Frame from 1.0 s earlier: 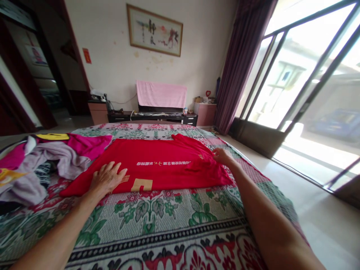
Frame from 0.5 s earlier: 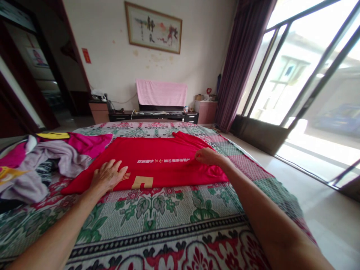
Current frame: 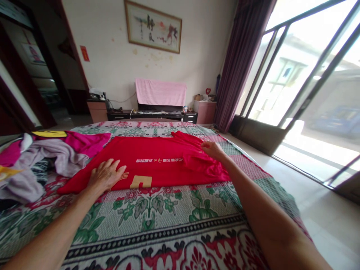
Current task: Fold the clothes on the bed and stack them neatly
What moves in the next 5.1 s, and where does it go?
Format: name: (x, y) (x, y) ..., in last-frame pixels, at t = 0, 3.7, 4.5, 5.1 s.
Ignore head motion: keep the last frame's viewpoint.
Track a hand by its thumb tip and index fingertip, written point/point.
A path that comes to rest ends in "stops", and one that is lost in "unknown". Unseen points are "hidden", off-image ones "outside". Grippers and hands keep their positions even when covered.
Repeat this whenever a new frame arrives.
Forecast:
left hand: (123, 167)/(119, 161) (123, 168)/(119, 162) (86, 170)/(92, 164) (85, 170)/(90, 168)
right hand: (202, 148)/(201, 148) (182, 152)/(182, 147) (179, 154)/(176, 152) (169, 165)/(170, 168)

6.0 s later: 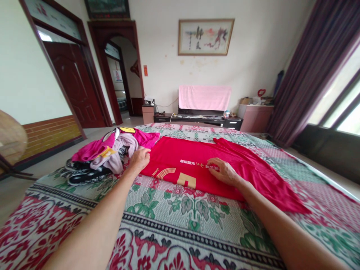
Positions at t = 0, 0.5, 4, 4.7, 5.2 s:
red T-shirt with gold and white print: (199, 165) (199, 165) (197, 165) (197, 173) (199, 178)
left hand: (147, 153)/(149, 150) (146, 154)/(148, 152) (138, 171)/(143, 172) (130, 182)/(136, 185) (131, 184)/(134, 188)
right hand: (211, 169)/(207, 166) (210, 171)/(206, 169) (281, 202)/(281, 208) (294, 213)/(297, 218) unknown

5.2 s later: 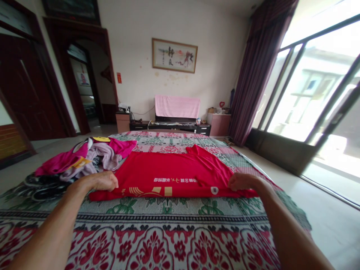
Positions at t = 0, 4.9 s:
red T-shirt with gold and white print: (170, 173) (175, 191)
left hand: (110, 189)/(113, 193) (125, 166)/(128, 167)

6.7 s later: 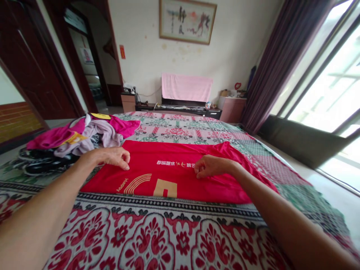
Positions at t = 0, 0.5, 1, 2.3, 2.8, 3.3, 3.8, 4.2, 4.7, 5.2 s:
left hand: (127, 168)/(125, 165) (126, 168)/(125, 165) (144, 149)/(143, 148) (214, 162)/(217, 164) (209, 156)/(215, 158) (209, 150)/(205, 155) (204, 157)/(199, 150) (207, 156)/(205, 149) (216, 160)/(218, 163) (220, 164)/(219, 164)
right hand: (200, 177)/(201, 179) (170, 168)/(166, 163) (171, 169)/(167, 164) (230, 149)/(225, 145) (233, 148)/(230, 145) (235, 145)/(235, 151) (235, 150)/(230, 149) (243, 146)/(240, 144) (238, 156)/(231, 152) (240, 152)/(235, 150)

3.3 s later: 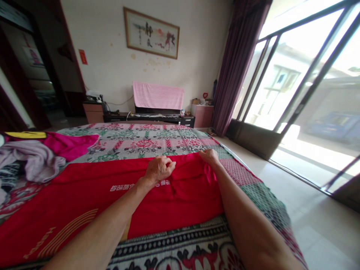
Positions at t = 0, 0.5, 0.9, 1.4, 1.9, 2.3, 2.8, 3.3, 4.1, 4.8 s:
left hand: (173, 163)/(171, 168) (170, 170)/(166, 162) (172, 169)/(172, 161) (180, 173)/(183, 175) (184, 177)/(184, 176) (189, 185)/(195, 182) (191, 181)/(197, 177) (190, 179)/(195, 183) (187, 184)/(190, 186) (187, 181)/(191, 184)
right hand: (200, 152)/(201, 158) (201, 157)/(198, 156) (208, 152)/(205, 150) (204, 163)/(198, 159) (205, 159)/(201, 156) (210, 157)/(206, 154) unknown

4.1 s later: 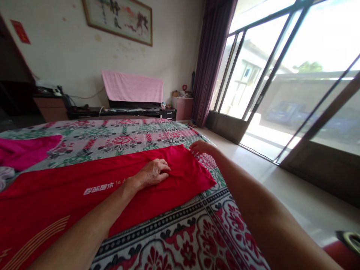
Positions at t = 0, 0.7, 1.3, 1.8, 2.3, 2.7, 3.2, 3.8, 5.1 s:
red T-shirt with gold and white print: (111, 194) (112, 194) (112, 196) (113, 194) (119, 189) stops
left hand: (168, 174)/(171, 175) (168, 171)/(172, 173) (150, 155)/(154, 154) (142, 161)/(145, 162) (129, 161)/(133, 160) (114, 168)/(117, 164) (44, 180)/(52, 174) (47, 186)/(53, 188) (5, 192)/outside
right hand: (193, 152)/(190, 151) (183, 147)/(182, 146) (182, 143)/(181, 145) (181, 148)/(180, 146) (150, 157)/(150, 159) (149, 157)/(150, 160) (149, 158)/(151, 160) (142, 167)/(136, 167) (142, 166)/(136, 166)

